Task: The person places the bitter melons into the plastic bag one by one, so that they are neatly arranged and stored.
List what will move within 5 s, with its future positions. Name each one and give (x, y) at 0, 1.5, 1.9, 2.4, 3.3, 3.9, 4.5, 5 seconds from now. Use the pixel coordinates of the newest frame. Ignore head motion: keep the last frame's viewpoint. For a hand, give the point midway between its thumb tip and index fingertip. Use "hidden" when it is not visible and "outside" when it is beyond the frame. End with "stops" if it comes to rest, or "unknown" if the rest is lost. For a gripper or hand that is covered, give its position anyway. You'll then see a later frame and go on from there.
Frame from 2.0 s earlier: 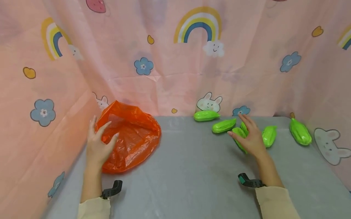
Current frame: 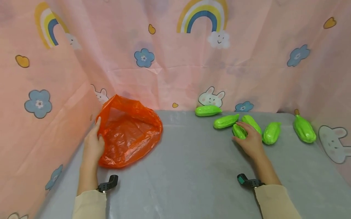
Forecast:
green bitter melon: (240, 133) (224, 144) (218, 143) (212, 141) (208, 141) (206, 141) (200, 140) (188, 135)
right hand: (239, 130) (228, 135) (226, 138) (221, 139) (211, 139) (209, 140) (203, 139) (192, 135)

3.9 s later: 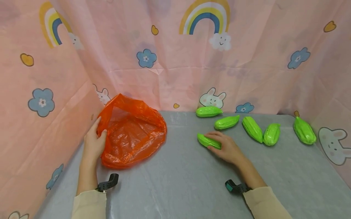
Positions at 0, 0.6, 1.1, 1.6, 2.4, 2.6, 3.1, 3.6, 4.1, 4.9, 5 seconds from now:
green bitter melon: (210, 142) (204, 140) (194, 135) (170, 128) (143, 122) (138, 128) (132, 136) (131, 143) (130, 146) (129, 150) (129, 150)
right hand: (211, 141) (205, 140) (194, 135) (171, 129) (145, 120) (140, 125) (134, 133) (132, 140) (132, 145) (129, 149) (130, 149)

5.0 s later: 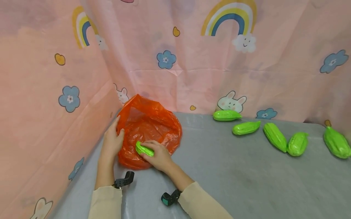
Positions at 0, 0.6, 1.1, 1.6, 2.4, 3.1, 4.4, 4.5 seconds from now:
right hand: (146, 148) (147, 145) (159, 135) (181, 122) (218, 113) (245, 112) (254, 121) (254, 120)

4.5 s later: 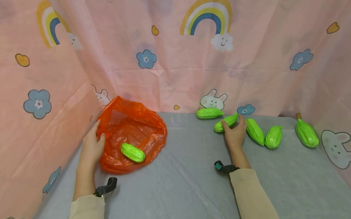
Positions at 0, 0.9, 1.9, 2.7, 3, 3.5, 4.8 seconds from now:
green bitter melon: (227, 123) (224, 121) (213, 117) (201, 114) (195, 115) (182, 120) (146, 134)
right hand: (235, 117) (232, 115) (219, 110) (207, 109) (201, 109) (186, 113) (147, 128)

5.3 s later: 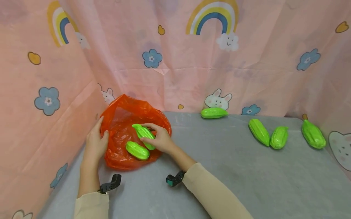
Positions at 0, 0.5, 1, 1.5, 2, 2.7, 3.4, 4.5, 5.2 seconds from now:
green bitter melon: (145, 136) (144, 141) (143, 144) stops
right hand: (146, 132) (146, 136) (145, 140) (145, 139) (149, 137) (177, 129) (213, 122) (245, 117) (262, 121)

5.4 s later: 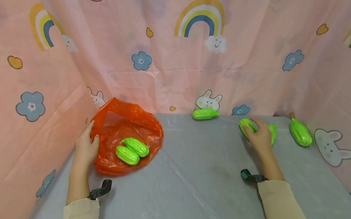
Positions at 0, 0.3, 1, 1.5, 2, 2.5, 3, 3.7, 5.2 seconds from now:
green bitter melon: (248, 129) (248, 129) (242, 132) (233, 132) (229, 130) (226, 130) (225, 131) (223, 130) (190, 119)
right hand: (252, 121) (249, 122) (247, 125) (242, 126) (234, 130) (233, 128) (229, 129) (226, 129) (193, 117)

